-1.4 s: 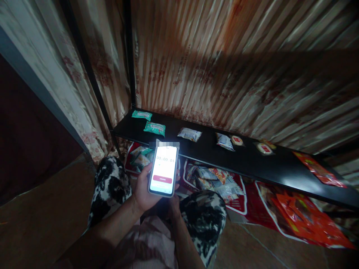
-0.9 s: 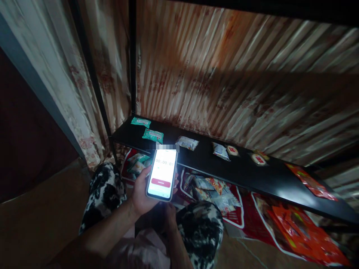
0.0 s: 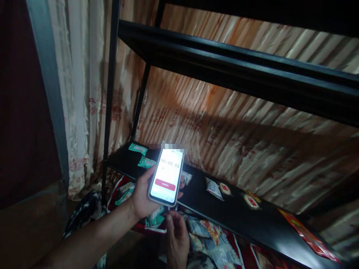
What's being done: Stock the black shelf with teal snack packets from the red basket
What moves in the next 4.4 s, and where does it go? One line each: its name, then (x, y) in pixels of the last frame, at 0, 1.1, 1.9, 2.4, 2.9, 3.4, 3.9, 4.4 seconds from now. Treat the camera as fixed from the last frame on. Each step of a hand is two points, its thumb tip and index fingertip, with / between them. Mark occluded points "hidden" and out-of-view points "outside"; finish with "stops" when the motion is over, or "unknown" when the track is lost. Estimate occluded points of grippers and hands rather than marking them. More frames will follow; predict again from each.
smartphone with timer screen: (167, 176) (254, 92) (272, 20) (270, 14) (243, 37) stops
left hand: (157, 166)/(175, 167) (215, 78)/(269, 82) (249, 23)/(280, 10) (245, 24)/(269, 8) (233, 25)/(253, 26) (238, 36)/(241, 39) (241, 54)/(245, 50) (298, 102)/(315, 106)

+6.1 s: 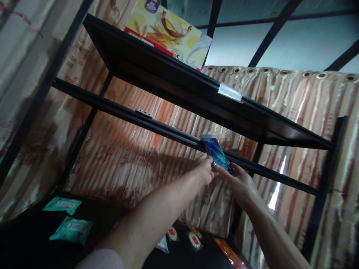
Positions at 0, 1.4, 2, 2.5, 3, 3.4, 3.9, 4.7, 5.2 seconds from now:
teal snack packet: (63, 205) (63, 205) (63, 205) (63, 205) (63, 205) (63, 205) (63, 205) (63, 205) (51, 168)
left hand: (212, 158)/(216, 152) (152, 186)/(156, 186) outside outside outside outside outside (52, 210)/(52, 210) (53, 205)/(54, 205)

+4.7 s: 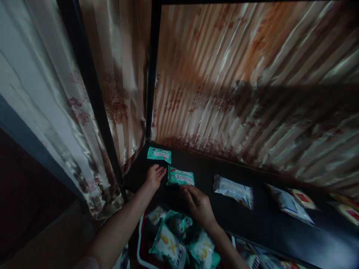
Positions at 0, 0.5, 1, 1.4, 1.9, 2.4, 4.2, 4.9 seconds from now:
teal snack packet: (159, 155) (158, 155) (156, 155) (155, 152) (163, 147) (163, 157) (173, 225) (167, 231)
left hand: (158, 166)/(158, 166) (156, 161)/(157, 161) (156, 161)/(157, 159) (157, 160)/(157, 155) (158, 160)/(158, 155) (159, 154)/(159, 156) (165, 214)/(167, 228) unknown
right hand: (185, 190)/(179, 190) (163, 164)/(166, 151) (164, 161)/(161, 153) (162, 158)/(160, 153) (167, 151)/(165, 152) (167, 160)/(166, 161) (186, 243)/(178, 236) (176, 266)/(172, 246)

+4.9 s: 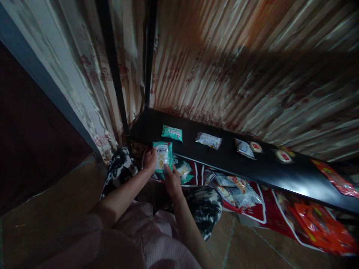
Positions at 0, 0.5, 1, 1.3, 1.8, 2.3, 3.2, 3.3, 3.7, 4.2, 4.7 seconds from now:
teal snack packet: (163, 157) (168, 154) (158, 153) (158, 155) (164, 156) (164, 154) (168, 148) (169, 146) (169, 141) (167, 125) (165, 113)
right hand: (167, 164)/(165, 161) (172, 162)/(172, 156) (158, 169)/(159, 159) (169, 162)/(170, 156) (173, 159)/(169, 163) (170, 160)/(172, 156) (167, 156)/(168, 150) (170, 154)/(169, 151) (173, 144)/(170, 148) (171, 130)/(171, 131) (170, 118)/(172, 116)

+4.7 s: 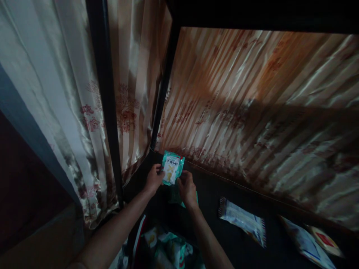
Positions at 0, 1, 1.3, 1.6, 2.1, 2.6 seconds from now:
teal snack packet: (172, 168) (162, 154) stops
left hand: (165, 172)/(162, 166) (157, 160)/(157, 155) (155, 159)/(155, 153) (154, 160)/(156, 153) (155, 162)/(157, 156) (157, 164)/(158, 157)
right hand: (179, 178)/(181, 173) (167, 163)/(165, 161) (165, 162)/(163, 160) (165, 162)/(163, 160) (163, 161)/(162, 159) (166, 162)/(163, 158)

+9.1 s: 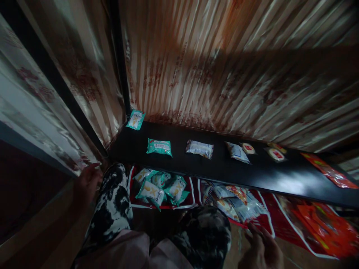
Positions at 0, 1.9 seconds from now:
left hand: (108, 166)/(108, 159) (160, 145)/(159, 145)
right hand: (248, 222)/(253, 217) (166, 148)/(165, 146)

